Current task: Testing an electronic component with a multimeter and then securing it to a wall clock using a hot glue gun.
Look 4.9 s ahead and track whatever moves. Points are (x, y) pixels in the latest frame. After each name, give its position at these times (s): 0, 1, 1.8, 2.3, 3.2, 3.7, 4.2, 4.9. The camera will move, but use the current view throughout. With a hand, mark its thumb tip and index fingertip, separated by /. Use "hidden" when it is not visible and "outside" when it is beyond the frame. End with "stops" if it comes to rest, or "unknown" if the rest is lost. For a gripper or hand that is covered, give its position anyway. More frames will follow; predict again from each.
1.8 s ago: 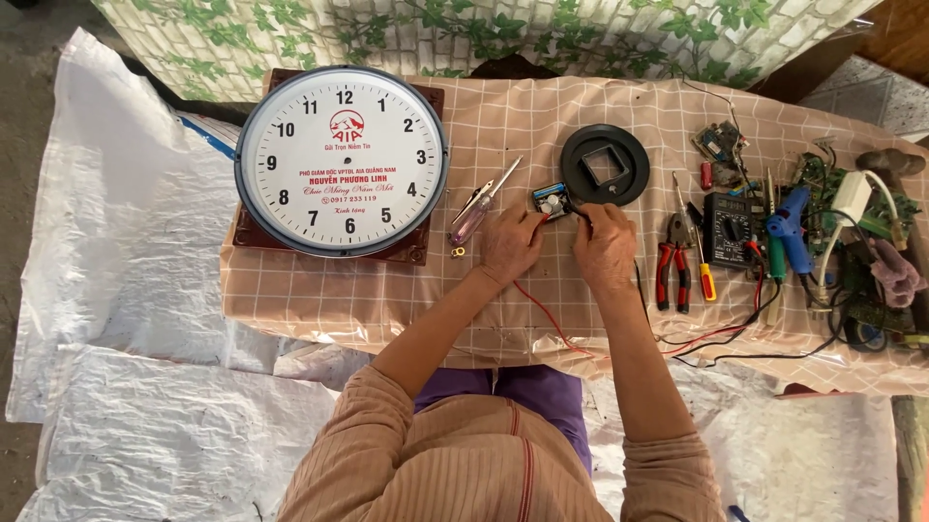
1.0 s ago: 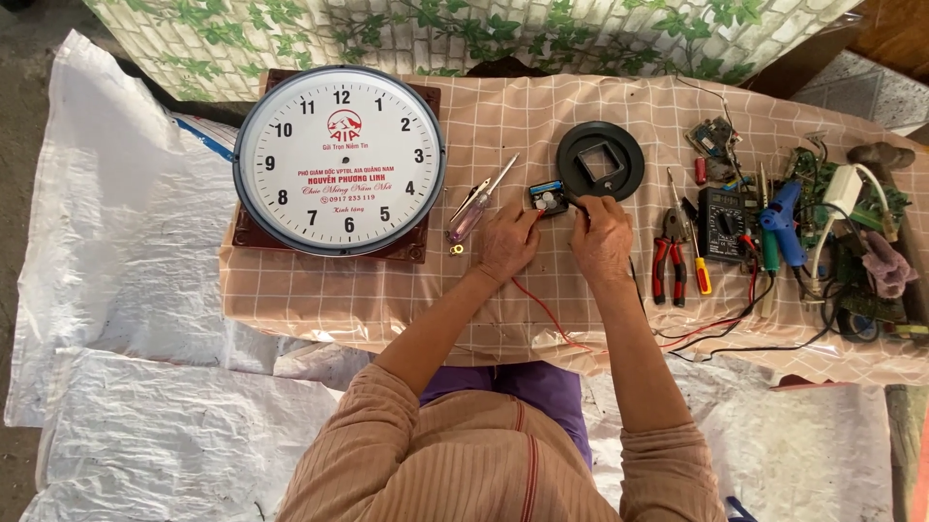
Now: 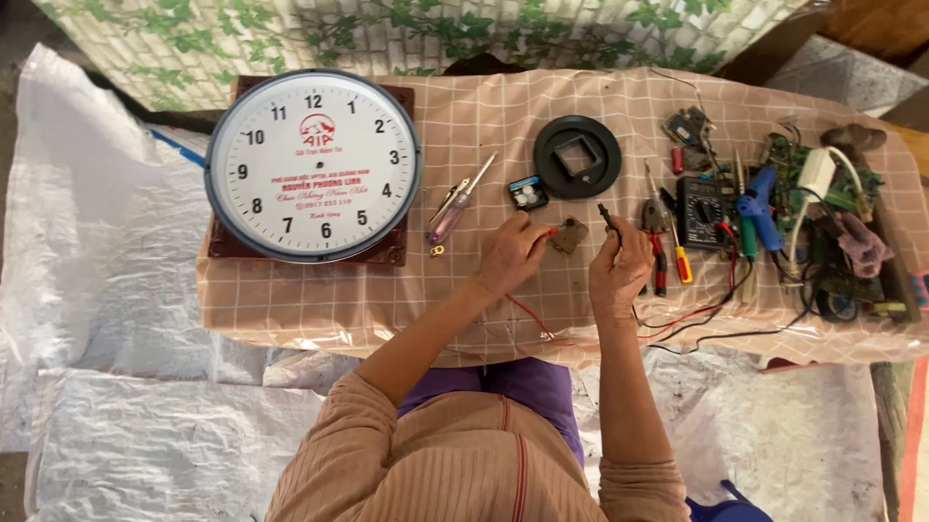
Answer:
red multimeter probe: (546, 235) hidden (611, 217) stops
black multimeter probe: (610, 225) (633, 224) (624, 263) stops
left hand: (543, 240)/(546, 233) (619, 218)/(623, 208) (539, 228)/(544, 208) (507, 224)/(501, 201) (504, 224)/(498, 200) (523, 212)/(513, 190) stops
right hand: (615, 231)/(610, 219) (636, 230)/(636, 216) (676, 236)/(676, 226) (706, 218)/(710, 204) (716, 216)/(701, 201) (548, 206)/(544, 196) (529, 201)/(526, 187) (529, 197)/(525, 183)

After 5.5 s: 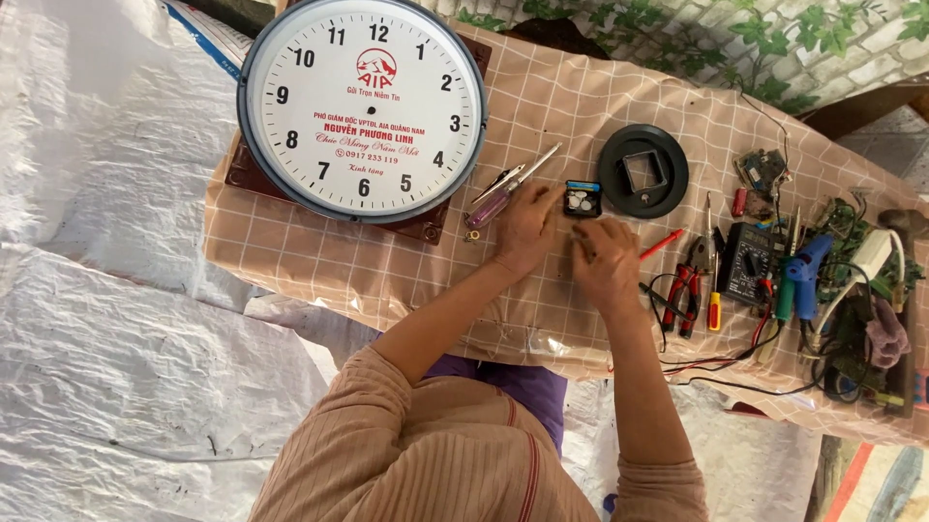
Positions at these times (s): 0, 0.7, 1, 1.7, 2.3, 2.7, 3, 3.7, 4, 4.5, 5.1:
left hand: (552, 211)/(564, 189) (548, 210)/(566, 187) (547, 211)/(565, 191) (553, 217)/(572, 194) (546, 216)/(566, 193) (550, 216)/(566, 195) (558, 217)/(565, 195) (563, 216)/(566, 193) (568, 220)/(562, 185) (555, 216)/(562, 192) (566, 220)/(563, 189)
right hand: (575, 244)/(577, 231) (589, 203)/(584, 194) (580, 196)/(580, 193) (571, 245)/(570, 241) (572, 207)/(580, 201) (571, 205)/(577, 203) (574, 205)/(577, 202) (571, 204)/(578, 198) (590, 228)/(586, 222) (561, 259)/(563, 249) (585, 209)/(592, 203)

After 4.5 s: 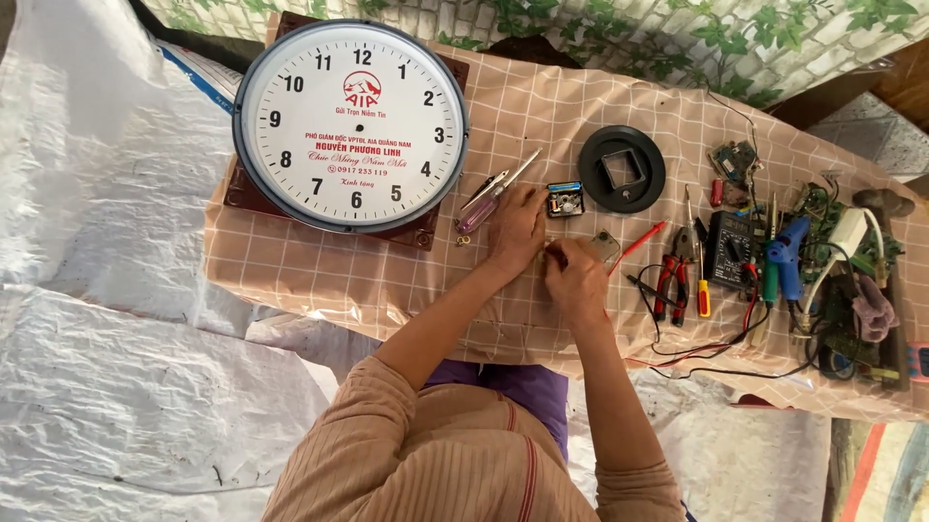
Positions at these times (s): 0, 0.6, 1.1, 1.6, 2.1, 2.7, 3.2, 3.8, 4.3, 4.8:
left hand: (541, 216)/(547, 192) (553, 219)/(547, 189) (553, 219)/(546, 189) (564, 218)/(545, 179) (556, 218)/(545, 180) (554, 211)/(546, 175) (556, 218)/(546, 181) (556, 218)/(545, 183) (560, 217)/(551, 183) (563, 214)/(554, 180)
right hand: (550, 256)/(551, 246) (569, 207)/(575, 201) (582, 203)/(587, 200) (560, 250)/(557, 243) (567, 207)/(571, 204) (569, 207)/(577, 203) (555, 251)/(557, 246) (643, 281)/(647, 277) (791, 317)/(796, 313) (775, 263)/(807, 258)

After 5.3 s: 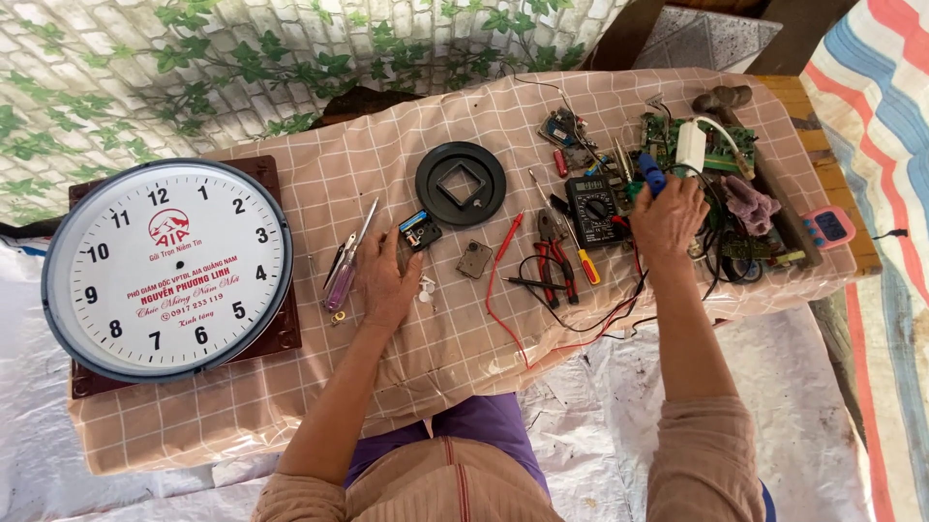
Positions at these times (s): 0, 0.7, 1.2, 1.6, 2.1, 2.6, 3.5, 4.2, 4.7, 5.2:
blue hot glue gun: (650, 173) (821, 163) (753, 197) (513, 234) (498, 234) (494, 237) (466, 237) (451, 240) (460, 237) (465, 243)
right hand: (646, 185)/(668, 181) (837, 189)/(811, 186) (766, 240)/(795, 221) (524, 257)/(524, 228) (507, 247)/(501, 236) (507, 238)/(509, 245) (468, 245)/(476, 241) (446, 247)/(457, 234) (461, 246)/(470, 241) (466, 254)/(472, 244)

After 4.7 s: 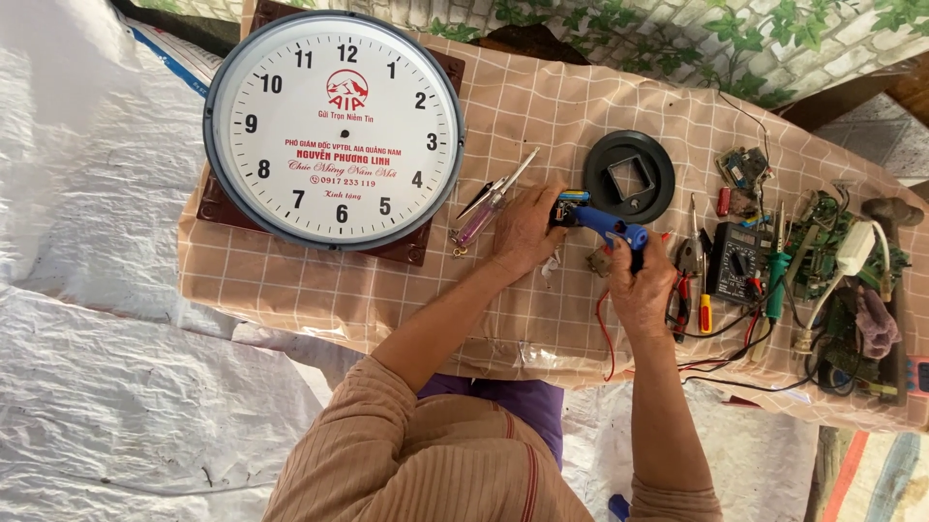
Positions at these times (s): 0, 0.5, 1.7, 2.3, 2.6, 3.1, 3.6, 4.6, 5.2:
small black clock movement with battery: (570, 209) (574, 208) (579, 211) (580, 210) (581, 212) (629, 204) (618, 191) stops
blue hot glue gun: (611, 228) (626, 239) (617, 242) (613, 247) (614, 247) (664, 252) (657, 232) (645, 218) (647, 220)
left hand: (563, 231)/(565, 187) (571, 231)/(569, 184) (577, 234)/(573, 187) (578, 235)/(575, 186) (580, 236)/(575, 187) (624, 234)/(627, 178) (613, 215)/(616, 163) (615, 215)/(612, 165) (614, 208)/(615, 175)
right hand: (623, 240)/(629, 239) (640, 253)/(645, 245) (626, 258)/(634, 246) (623, 266)/(632, 255) (621, 263)/(632, 251) (674, 274)/(684, 260) (666, 251)/(678, 241) (653, 232)/(666, 222) (654, 236)/(666, 225)

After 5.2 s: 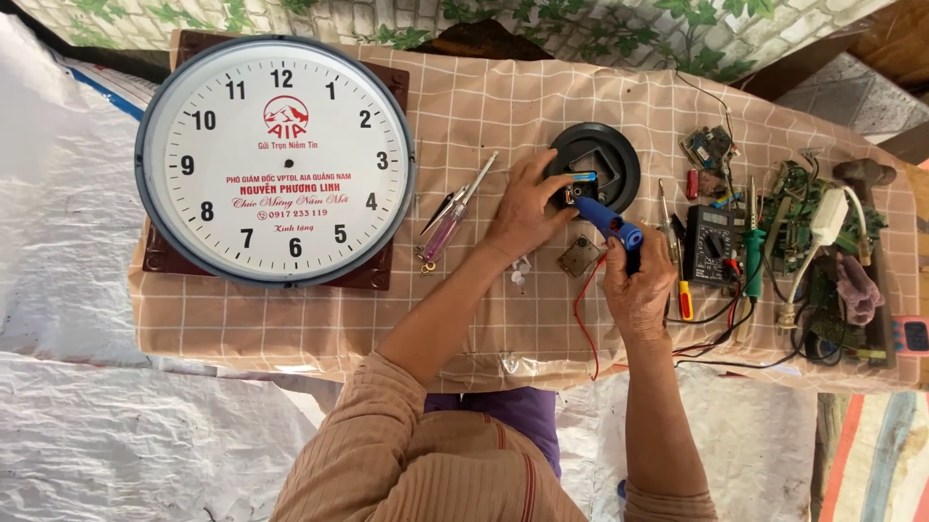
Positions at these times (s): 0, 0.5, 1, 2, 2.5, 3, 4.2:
blue hot glue gun: (608, 222) (607, 222) (608, 222) (626, 221) (612, 211) (611, 204) (609, 195)
right hand: (617, 238)/(629, 225) (617, 237)/(628, 224) (616, 237)/(626, 226) (635, 236)/(648, 226) (621, 225)/(633, 217) (619, 214)/(632, 205) (613, 204)/(629, 197)

